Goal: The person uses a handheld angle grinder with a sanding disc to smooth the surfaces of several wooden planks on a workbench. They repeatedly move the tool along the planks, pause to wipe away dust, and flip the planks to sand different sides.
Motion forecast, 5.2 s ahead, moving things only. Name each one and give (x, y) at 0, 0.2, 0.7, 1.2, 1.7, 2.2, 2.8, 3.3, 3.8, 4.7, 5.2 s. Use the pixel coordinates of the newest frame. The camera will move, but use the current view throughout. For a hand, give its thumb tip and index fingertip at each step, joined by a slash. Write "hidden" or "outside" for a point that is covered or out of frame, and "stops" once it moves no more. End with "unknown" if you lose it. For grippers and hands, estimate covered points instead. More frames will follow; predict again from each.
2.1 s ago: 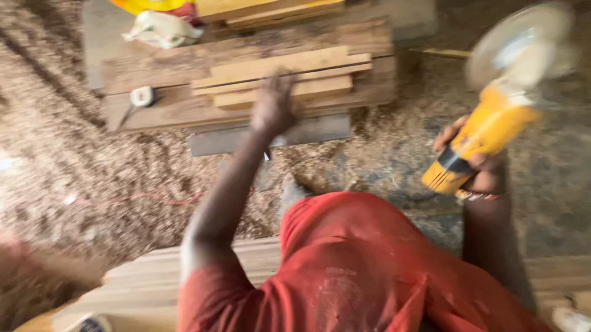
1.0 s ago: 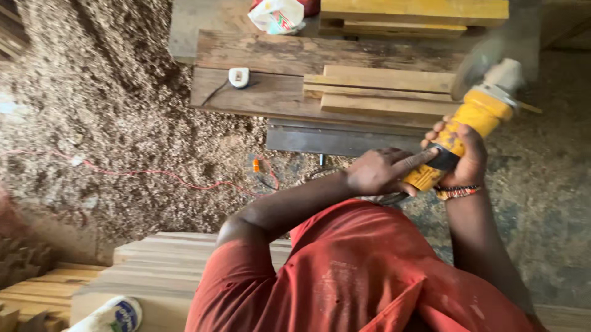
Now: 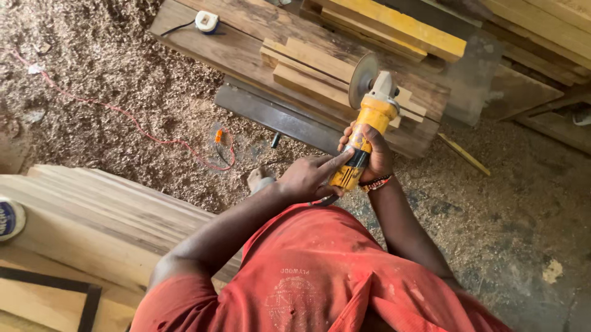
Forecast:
yellow angle grinder: (373, 116) (344, 106) (259, 73) (266, 66) (316, 93) (266, 74) (275, 81) (260, 77) (303, 61) (301, 59) (271, 71)
left hand: (340, 195)/(351, 151) (325, 177)/(310, 117) (264, 123)/(240, 74) (268, 119)/(246, 70) (308, 138)/(294, 90) (271, 120)/(246, 73) (272, 131)/(254, 81) (269, 135)/(248, 89) (267, 132)/(269, 78) (272, 124)/(269, 67) (269, 125)/(250, 75)
right hand: (368, 128)/(357, 125) (335, 115)/(335, 110) (257, 81)/(256, 82) (262, 72)/(260, 77) (317, 100)/(313, 102) (264, 84)/(263, 88) (274, 87)/(273, 91) (245, 89)/(252, 83) (306, 66)/(301, 73) (293, 73)/(298, 77) (270, 76)/(267, 80)

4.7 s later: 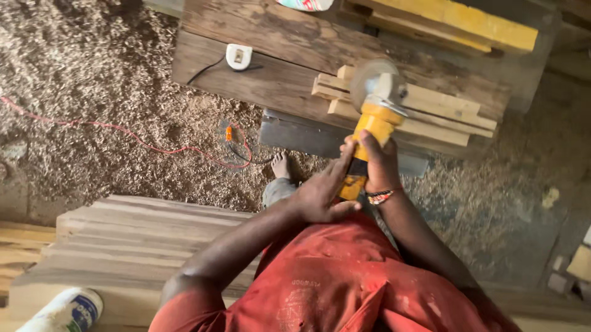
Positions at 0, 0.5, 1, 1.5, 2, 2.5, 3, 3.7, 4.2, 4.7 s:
yellow angle grinder: (376, 123) (334, 132) (371, 143) (336, 133) (370, 146) (418, 158) (466, 169) (434, 157) (454, 161) (441, 157)
left hand: (357, 207)/(344, 142) (349, 203)/(311, 141) (372, 211)/(345, 150) (350, 199)/(318, 143) (381, 211)/(349, 157) (427, 224)/(399, 164) (465, 232)/(441, 171) (452, 219)/(413, 165) (450, 225)/(424, 168) (453, 220)/(421, 165)
right hand: (364, 136)/(360, 131) (336, 141)/(323, 135) (372, 151)/(359, 146) (337, 139)/(324, 138) (372, 153)/(358, 148) (419, 165)/(402, 159) (472, 175)/(448, 167) (435, 163)/(418, 157) (463, 166)/(439, 160) (444, 162)/(425, 157)

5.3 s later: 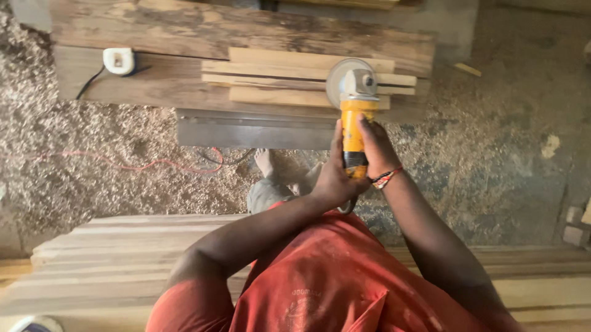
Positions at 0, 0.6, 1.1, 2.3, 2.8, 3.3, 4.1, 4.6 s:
yellow angle grinder: (356, 113) (237, 105) (205, 114) (356, 112) (415, 122) (349, 110) (256, 111) (397, 127)
left hand: (371, 179)/(334, 122) (268, 167)/(222, 118) (243, 175)/(196, 133) (378, 177)/(341, 124) (427, 189)/(398, 127) (364, 178)/(331, 119) (281, 175)/(238, 125) (402, 194)/(371, 133)
right hand: (363, 117)/(348, 117) (240, 108)/(236, 109) (206, 120)/(204, 123) (358, 117)/(343, 118) (418, 125)/(399, 125) (352, 114)/(338, 117) (258, 115)/(251, 119) (403, 130)/(385, 127)

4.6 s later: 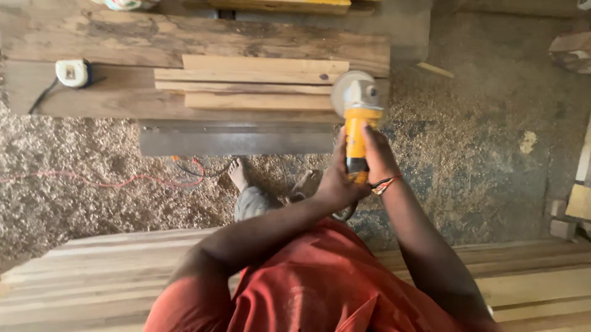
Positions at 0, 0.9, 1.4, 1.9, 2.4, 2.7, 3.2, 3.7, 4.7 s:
yellow angle grinder: (361, 123) (239, 145) (222, 147) (208, 146) (283, 146) (318, 145) (376, 147) (467, 148) (414, 143)
left hand: (371, 186)/(336, 130) (277, 211)/(222, 157) (259, 206)/(206, 158) (257, 198)/(202, 161) (323, 201)/(270, 158) (357, 197)/(307, 155) (406, 202)/(360, 157) (459, 211)/(439, 147) (294, 110)/(316, 50)
right hand: (367, 125)/(352, 125) (243, 154)/(234, 150) (228, 152)/(221, 152) (212, 151)/(209, 154) (288, 152)/(279, 154) (322, 151)/(311, 152) (382, 152)/(365, 151) (443, 163)/(448, 149) (392, 144)/(399, 140)

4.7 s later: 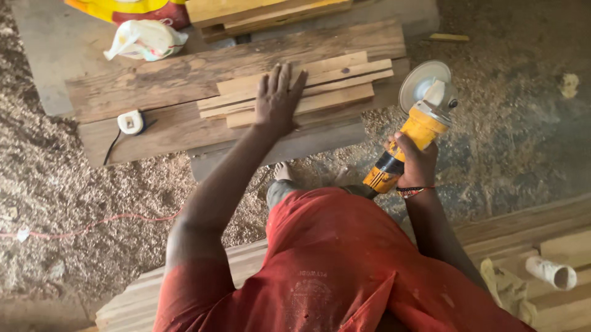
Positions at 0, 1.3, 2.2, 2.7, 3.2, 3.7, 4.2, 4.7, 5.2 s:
yellow angle grinder: (421, 127) (444, 136) (453, 136) (454, 138) (469, 143) (496, 152) (476, 116) (438, 141) (388, 141)
bundle of light wooden planks: (296, 89) (296, 89) (294, 90) (295, 92) (348, 74) (356, 75) (342, 68) (301, 81) (284, 105)
left hand: (302, 126)/(305, 69) (303, 120)/(304, 60) (297, 100)/(297, 79) (254, 101)/(256, 83) (334, 31)/(317, 14) (389, 92)/(389, 75) (333, 118)/(322, 91) (276, 100)/(285, 75) (311, 160)/(303, 131)
right hand: (398, 134)/(406, 128) (423, 145)/(429, 137) (433, 143)/(437, 136) (435, 144)/(438, 137) (450, 150)/(454, 143) (474, 157)/(480, 151) (455, 130)/(462, 118) (416, 154)/(420, 143) (369, 156)/(376, 141)

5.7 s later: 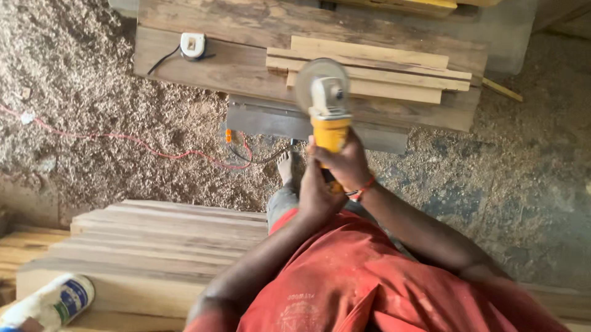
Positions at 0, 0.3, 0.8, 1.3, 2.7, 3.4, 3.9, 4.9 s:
yellow angle grinder: (330, 126) (286, 138) (314, 137) (290, 135) (471, 143) (297, 97) (314, 102) (427, 106)
left hand: (349, 183)/(315, 141) (329, 191)/(270, 153) (348, 189)/(294, 147) (331, 184)/(276, 151) (477, 204)/(445, 145) (330, 152)/(278, 111) (334, 159)/(290, 113) (437, 165)/(398, 113)
right hand: (312, 148)/(318, 129) (283, 153)/(279, 148) (312, 147)/(306, 143) (289, 147)/(283, 144) (468, 151)/(454, 144) (298, 109)/(295, 108) (315, 114)/(310, 109) (428, 115)/(415, 110)

